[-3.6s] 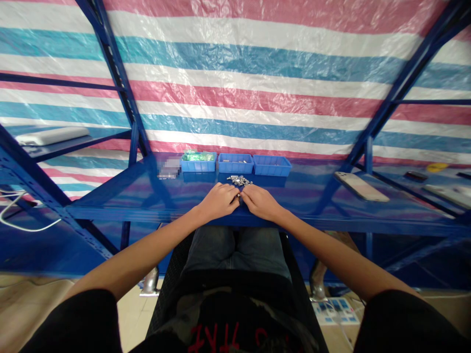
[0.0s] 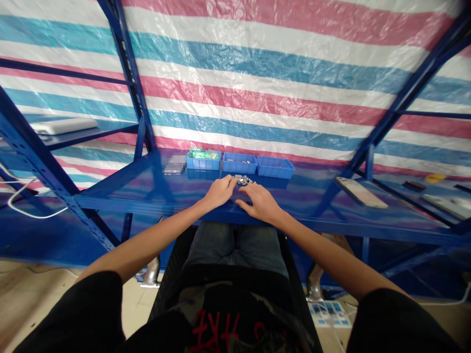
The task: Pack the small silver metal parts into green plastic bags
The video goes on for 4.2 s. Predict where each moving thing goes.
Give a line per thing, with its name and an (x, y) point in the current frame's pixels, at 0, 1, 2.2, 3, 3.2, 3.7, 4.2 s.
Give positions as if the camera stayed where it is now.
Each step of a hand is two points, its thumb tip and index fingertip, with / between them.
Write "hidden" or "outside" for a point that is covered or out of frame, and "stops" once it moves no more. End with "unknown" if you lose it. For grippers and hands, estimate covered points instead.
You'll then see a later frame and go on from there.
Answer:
small silver metal part: hidden hidden (259, 185) (246, 196) (242, 191) (245, 185) (245, 187)
left hand: (238, 181)/(236, 188) (248, 193)/(248, 193) (233, 198)/(244, 189) (235, 200)/(241, 196) (239, 195)/(244, 191) (244, 188)/(244, 191) (243, 186)/(243, 192)
right hand: (239, 200)/(239, 192) (271, 167)/(274, 178) (262, 187)/(257, 186) (249, 197)/(247, 197) (244, 192)/(243, 194) (247, 189)/(244, 185) (247, 191)/(245, 191)

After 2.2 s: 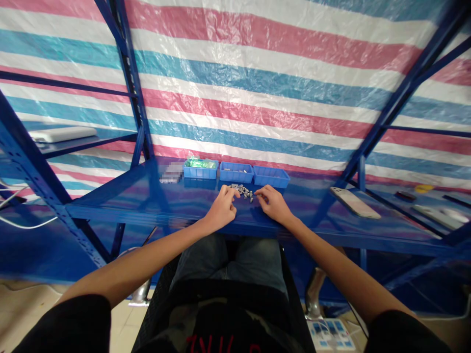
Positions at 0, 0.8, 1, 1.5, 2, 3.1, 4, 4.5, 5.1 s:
small silver metal part: (255, 194) (242, 205) (238, 200) (241, 195) (241, 196) (243, 198) (243, 195) (247, 185) hidden
left hand: (229, 207)/(240, 198) (231, 209)/(237, 206) (235, 204)/(240, 201) (240, 197)/(240, 200) (239, 196)/(239, 201) (241, 202)/(243, 198) (241, 199)/(242, 196) (241, 198)/(242, 194) (248, 214)/(245, 214)
right hand: (258, 196)/(253, 195) (245, 206)/(243, 207) (240, 202)/(239, 204) (243, 198)/(240, 194) (243, 200)/(241, 200) (245, 198)/(244, 205) (245, 197)/(241, 201) (250, 186)/(248, 183) (254, 194)/(249, 193)

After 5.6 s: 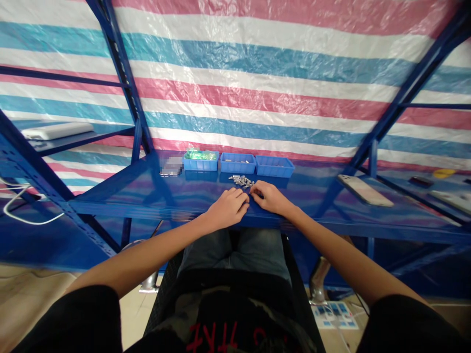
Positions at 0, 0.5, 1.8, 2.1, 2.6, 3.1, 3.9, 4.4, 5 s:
small silver metal part: (250, 192) (248, 196) (245, 195) (245, 194) (246, 194) (248, 193) (245, 193) (276, 148) hidden
left hand: (248, 204)/(246, 204) (244, 201)/(243, 199) (244, 198)/(246, 195) (245, 192)/(245, 196) (245, 196)/(247, 193) (246, 194)/(245, 193) (245, 190)/(243, 199) (243, 193)/(244, 198) (244, 194)/(245, 200)
right hand: (255, 194)/(251, 195) (251, 197)/(250, 199) (246, 193)/(248, 201) (247, 196)/(245, 193) (247, 193)/(248, 201) (248, 194)/(248, 197) (248, 198)/(245, 197) (274, 154)/(276, 150) (256, 187)/(253, 187)

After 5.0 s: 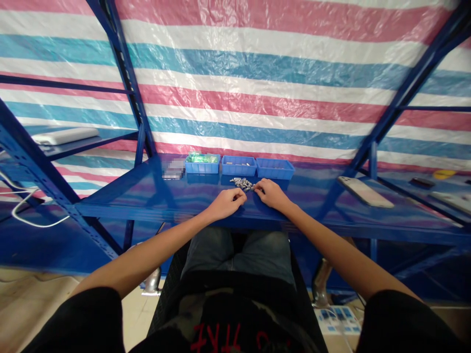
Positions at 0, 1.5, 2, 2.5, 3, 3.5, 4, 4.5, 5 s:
small silver metal part: (254, 188) (245, 192) (246, 191) (246, 191) (245, 190) (262, 168) hidden hidden hidden
small silver metal part: hidden hidden hidden hidden hidden hidden (254, 186) (245, 194) (244, 193)
left hand: (245, 197)/(246, 202) (245, 192)/(243, 199) (245, 195)/(245, 194) (245, 195)/(245, 191) (245, 192)/(245, 194) (243, 199)/(245, 200) (243, 200)/(246, 202) (245, 199)/(246, 197) (245, 196)/(246, 196)
right hand: (257, 189)/(255, 190) (248, 196)/(245, 196) (247, 192)/(246, 195) (247, 192)/(247, 196) (248, 194)/(246, 194) (262, 170)/(261, 167) (256, 188)/(253, 189) (246, 194)/(248, 198) (247, 194)/(247, 199)

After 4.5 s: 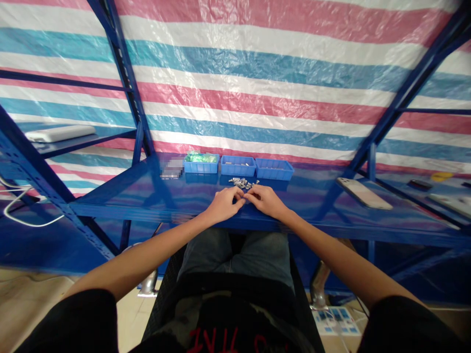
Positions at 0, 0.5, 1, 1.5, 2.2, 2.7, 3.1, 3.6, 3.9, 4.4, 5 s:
right hand: (245, 195)/(246, 199) (246, 195)/(245, 200) (247, 196)/(246, 197) (248, 196)/(244, 196) (249, 197)/(244, 195) (247, 197)/(244, 196) (246, 197)/(243, 198) (269, 163)/(272, 161) (261, 192)/(255, 189) (266, 191)/(261, 190) (258, 187)/(253, 186)

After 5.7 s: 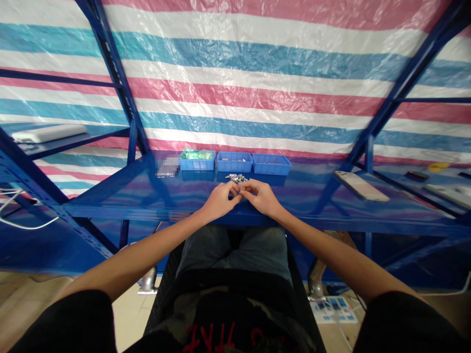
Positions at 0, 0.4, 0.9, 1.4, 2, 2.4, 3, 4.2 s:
small silver metal part: (241, 190) (240, 189) (240, 189) (240, 182) (241, 175) (239, 175) (242, 180) (246, 187)

